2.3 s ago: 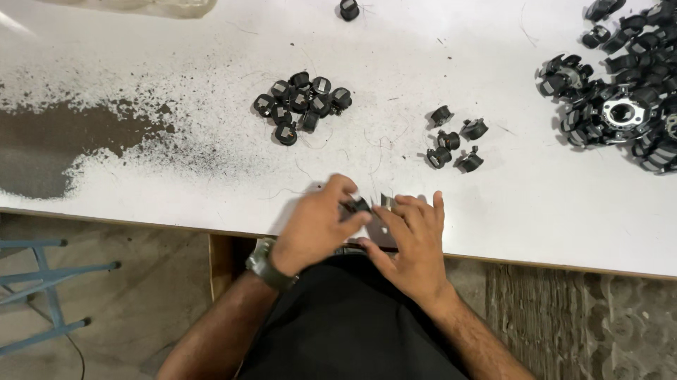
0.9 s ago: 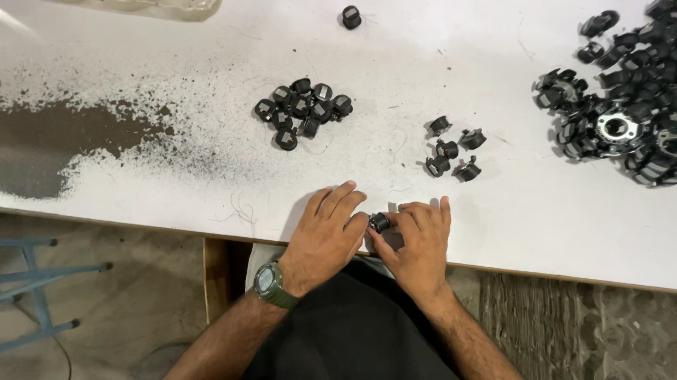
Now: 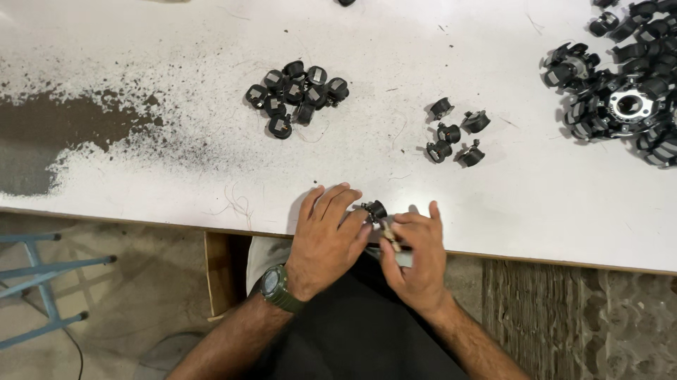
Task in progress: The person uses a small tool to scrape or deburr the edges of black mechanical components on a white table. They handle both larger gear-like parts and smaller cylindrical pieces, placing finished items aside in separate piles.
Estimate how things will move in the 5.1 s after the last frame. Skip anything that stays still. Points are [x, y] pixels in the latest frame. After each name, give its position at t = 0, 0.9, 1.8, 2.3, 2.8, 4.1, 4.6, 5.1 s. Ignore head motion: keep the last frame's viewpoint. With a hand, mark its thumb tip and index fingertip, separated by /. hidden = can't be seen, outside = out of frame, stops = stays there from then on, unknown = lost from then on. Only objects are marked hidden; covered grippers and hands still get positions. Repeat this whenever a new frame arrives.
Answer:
small scraping tool: [390, 235] [385, 240] [390, 212] [393, 196] [389, 202] [381, 206] stops
left hand: [366, 227]/[362, 214] [362, 223]/[362, 216] [357, 225]/[358, 218] [350, 212]/[352, 203] [350, 226]/[350, 218] [341, 216]/[349, 207] [344, 227]/[344, 216] [341, 233]/[341, 225]
right hand: [383, 239]/[393, 227] [377, 237]/[379, 228] [373, 235]/[368, 226] [372, 227]/[383, 206] [368, 231]/[379, 212] [363, 239]/[372, 217] stops

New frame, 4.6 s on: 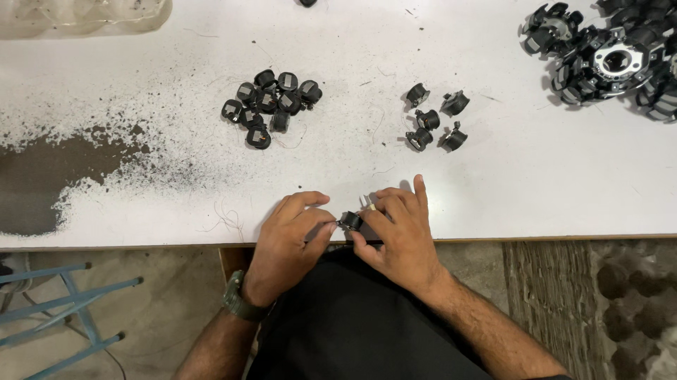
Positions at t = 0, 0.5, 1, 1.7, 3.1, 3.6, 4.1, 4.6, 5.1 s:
small scraping tool: [369, 203] [371, 203] [369, 205] [379, 243] [374, 198] [370, 203] [364, 239] [366, 240] hidden
black cylindrical piece: [350, 222] [350, 220] [347, 224] [358, 223] [429, 158] stops
black cylindrical piece: [257, 137] [257, 137] [257, 137] [257, 137] [327, 195] [356, 222] [349, 220] stops
left hand: [334, 227]/[332, 217] [333, 234]/[331, 226] [336, 226]/[332, 220] [353, 231]/[343, 230] [340, 201]/[321, 184] [339, 235]/[346, 213] [341, 233]/[340, 222] [340, 233]/[339, 222] [345, 230]/[344, 224]
right hand: [356, 236]/[362, 216] [357, 236]/[365, 217] [358, 238]/[364, 219] [374, 242]/[374, 231] [360, 237]/[366, 210] [356, 233]/[367, 212] [362, 244]/[365, 233] stops

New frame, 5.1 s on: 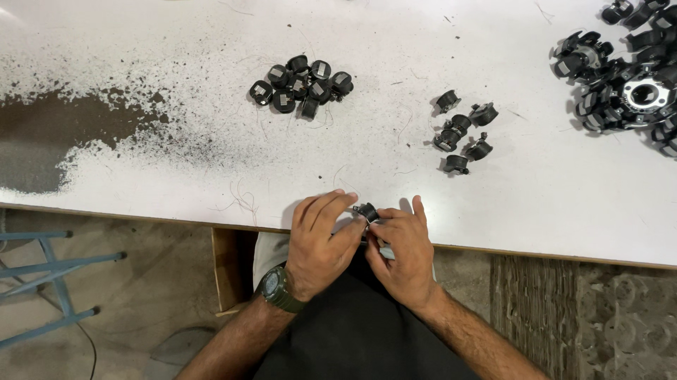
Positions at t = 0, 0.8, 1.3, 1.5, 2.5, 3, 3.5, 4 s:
small scraping tool: hidden hidden [393, 194] [385, 190] [382, 199] [383, 243] [419, 210] [421, 198]
black cylindrical piece: [366, 212] [364, 215] [367, 215] [367, 211] [366, 218] [372, 219] [408, 188] [444, 163]
black cylindrical piece: [341, 82] [341, 82] [341, 82] [341, 82] [341, 82] [341, 82] [341, 82] [344, 122]
black cylindrical piece: [319, 70] [319, 70] [319, 70] [319, 70] [319, 70] [319, 70] [319, 70] [329, 100]
left hand: [359, 226]/[359, 220] [353, 227]/[355, 220] [348, 223]/[373, 191] [341, 215]/[354, 196] [349, 223]/[343, 222] [356, 227]/[351, 226] [360, 188]/[354, 176] [348, 135]/[344, 109]
right hand: [371, 238]/[374, 230] [371, 236]/[366, 231] [369, 233]/[385, 205] [364, 224]/[374, 200] [364, 233]/[370, 208] [376, 245]/[379, 233] [412, 212]/[412, 199] [417, 204]/[418, 189]

